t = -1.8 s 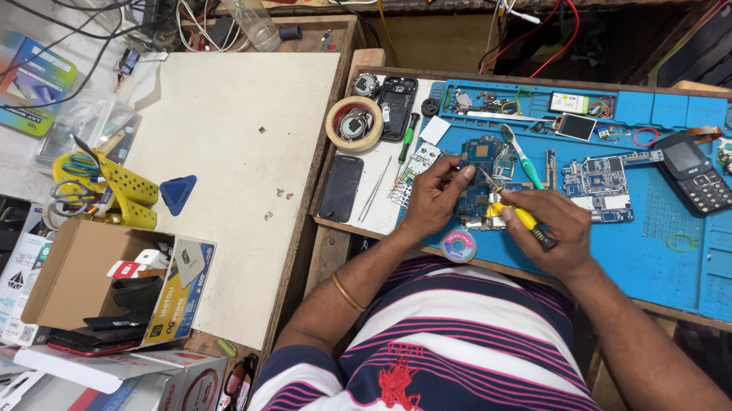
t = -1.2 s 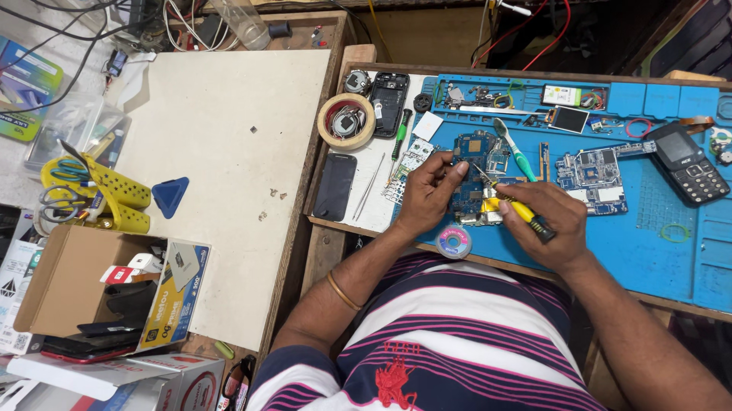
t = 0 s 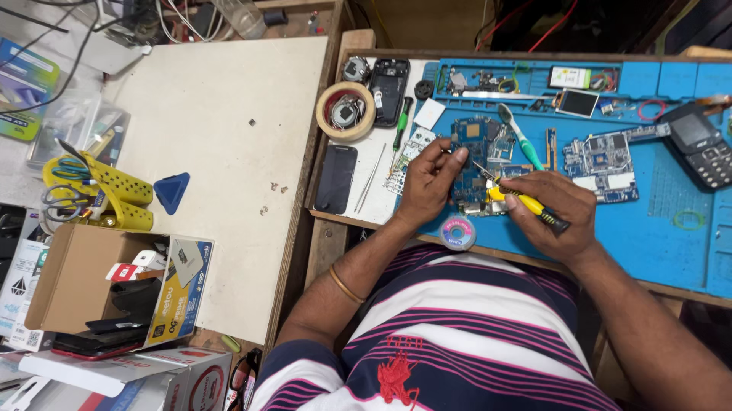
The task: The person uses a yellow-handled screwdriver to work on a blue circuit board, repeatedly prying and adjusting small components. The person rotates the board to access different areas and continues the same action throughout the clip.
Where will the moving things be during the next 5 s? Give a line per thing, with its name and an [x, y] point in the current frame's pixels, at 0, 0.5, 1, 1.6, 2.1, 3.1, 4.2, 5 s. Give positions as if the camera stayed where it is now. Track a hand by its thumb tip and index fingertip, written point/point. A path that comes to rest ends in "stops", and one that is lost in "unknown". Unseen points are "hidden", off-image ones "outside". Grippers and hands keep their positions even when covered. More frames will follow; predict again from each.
yellow and black screwdriver: [524, 199] [535, 191] [553, 184] [532, 193] [513, 198] [535, 183] [546, 187] [544, 186]
left hand: [462, 153]/[467, 150] [468, 160]/[476, 152] [468, 160]/[475, 154] [472, 163]/[477, 157] [470, 163]/[472, 156] [469, 162]/[476, 158] [471, 166]/[475, 161] [473, 167]/[479, 164]
right hand: [510, 196]/[506, 181] [523, 189]/[521, 175] [537, 179]/[531, 168] [518, 190]/[517, 176] [498, 197]/[500, 182] [522, 184]/[524, 170] [533, 181]/[534, 176] [531, 182]/[533, 177]

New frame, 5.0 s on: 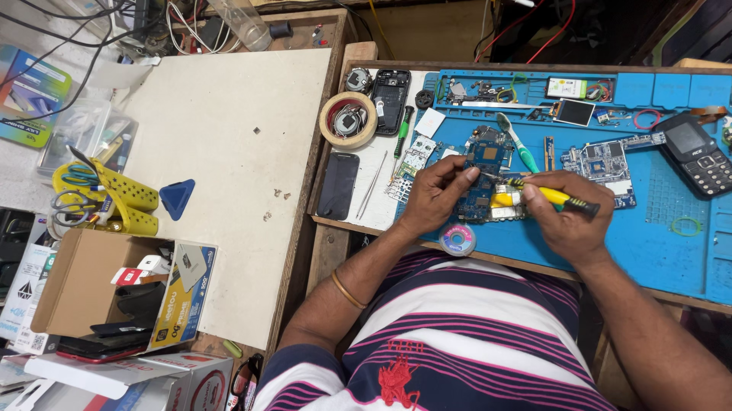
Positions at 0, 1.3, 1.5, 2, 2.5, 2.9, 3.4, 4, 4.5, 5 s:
yellow and black screwdriver: [542, 193] [528, 199] [546, 191] [550, 190] [554, 187] [555, 186] [555, 186] [524, 201] [539, 195] [551, 188]
right hand: [529, 189]/[532, 184] [514, 197]/[514, 188] [530, 185]/[532, 179] [533, 183]/[534, 181] [538, 182]/[539, 180] [538, 181]/[539, 179] [540, 178]/[540, 181] [508, 198]/[513, 189] [524, 189]/[526, 187] [532, 183]/[535, 182]

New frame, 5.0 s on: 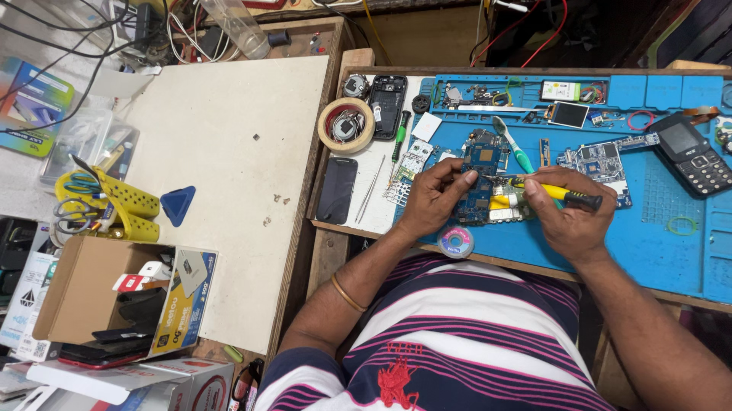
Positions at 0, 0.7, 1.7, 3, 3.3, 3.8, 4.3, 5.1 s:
yellow and black screwdriver: [547, 190] [521, 206] [535, 193] [550, 190] [546, 194] [542, 197] [538, 194] [537, 192]
blue circuit board with copper pad: [479, 177] [471, 174] [474, 174] [472, 174] [474, 176] [474, 175] [459, 176] [460, 173]
left hand: [472, 178]/[473, 173] [463, 169]/[466, 171] [467, 174]/[473, 171] [463, 170]/[469, 167] [464, 173]/[471, 169] [466, 172]/[470, 171] [452, 169]/[452, 168] [452, 163]/[456, 160]
right hand: [528, 184]/[531, 183] [506, 203]/[507, 193] [523, 190]/[526, 182] [531, 184]/[532, 182] [526, 190]/[527, 188] [525, 193]/[527, 189] [521, 194]/[524, 187] [521, 194]/[521, 182]

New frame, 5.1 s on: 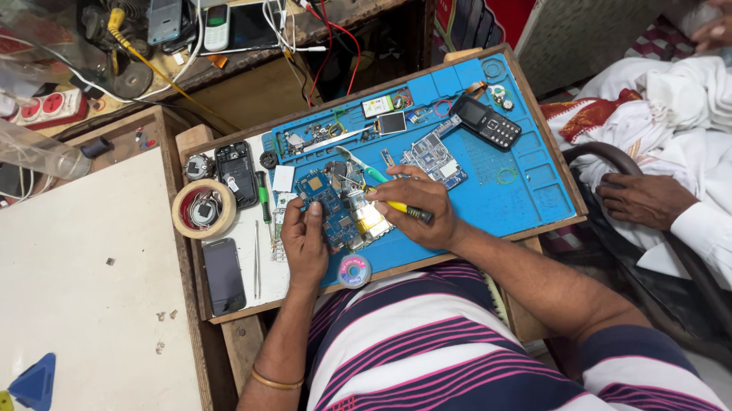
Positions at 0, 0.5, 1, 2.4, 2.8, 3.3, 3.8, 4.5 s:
left hand: [315, 205]/[319, 199] [332, 211]/[324, 195] [327, 210]/[320, 195] [328, 209]/[320, 197] [330, 208]/[329, 197] [326, 208]/[328, 195] stops
right hand: [379, 209]/[374, 199] [376, 215]/[369, 205] [375, 220]/[368, 208] [378, 217]/[368, 205] [384, 198]/[378, 189] [384, 199]/[377, 185] [378, 210]/[370, 197] [382, 205]/[374, 197]

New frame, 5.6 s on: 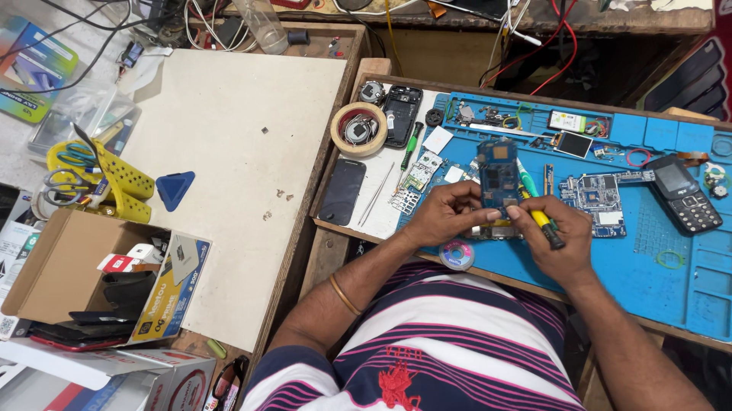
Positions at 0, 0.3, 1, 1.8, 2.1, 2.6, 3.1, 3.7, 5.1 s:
yellow and black screwdriver: [536, 215] [528, 220] [535, 221] [514, 232] [514, 229] [539, 210] [543, 223] [545, 217] [534, 208]
blue circuit board with copper pad: [499, 178] [495, 176] [498, 178] [479, 200] [486, 214] [509, 218] [513, 231] [511, 226] [493, 178]
left hand: [493, 213]/[491, 205] [491, 212]/[489, 207] [492, 223]/[490, 223] [470, 186]/[466, 202] [480, 200]/[469, 214] [494, 227]/[500, 221] [497, 237]/[499, 232] [497, 234]/[498, 230] [482, 202]/[480, 180]
right hand: [513, 211]/[516, 211] [503, 218]/[513, 220] [512, 217]/[511, 222] [489, 233]/[501, 241] [490, 232]/[503, 239] [510, 218]/[516, 208] [506, 220]/[512, 219] [507, 217]/[515, 219] [513, 210]/[510, 209]

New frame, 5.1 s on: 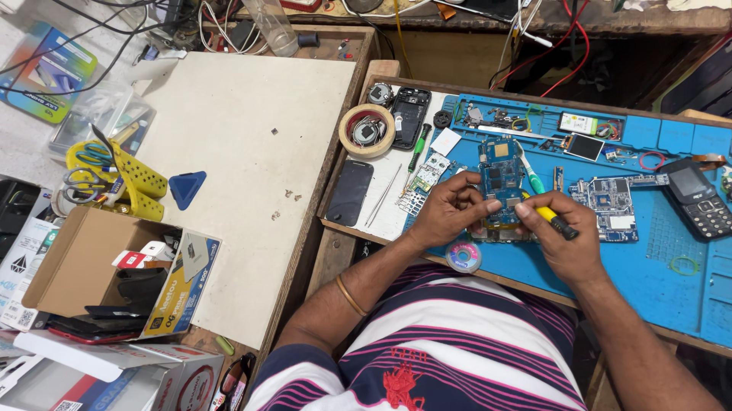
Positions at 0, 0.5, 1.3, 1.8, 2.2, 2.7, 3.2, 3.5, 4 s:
yellow and black screwdriver: [542, 211] [535, 221] [532, 226] [532, 226] [533, 224] [530, 223] [546, 218] [539, 215] [535, 221]
blue circuit board with copper pad: [501, 180] [497, 178] [492, 183] [496, 187] [493, 182] [487, 178] [483, 175] [491, 183] [487, 182]
left hand: [489, 205]/[487, 182] [487, 202]/[489, 184] [484, 194]/[486, 198] [486, 196]/[488, 202] [483, 193]/[480, 199] [477, 189]/[478, 195] [477, 185]/[480, 182] [484, 193]/[487, 187] [481, 188]/[483, 186]
right hand: [521, 213]/[518, 212] [509, 224]/[514, 225] [506, 230]/[513, 236] [513, 224]/[509, 237] [511, 222]/[508, 233] [510, 223]/[506, 226] [541, 222]/[530, 194] [533, 217]/[529, 198] [528, 218]/[523, 201]

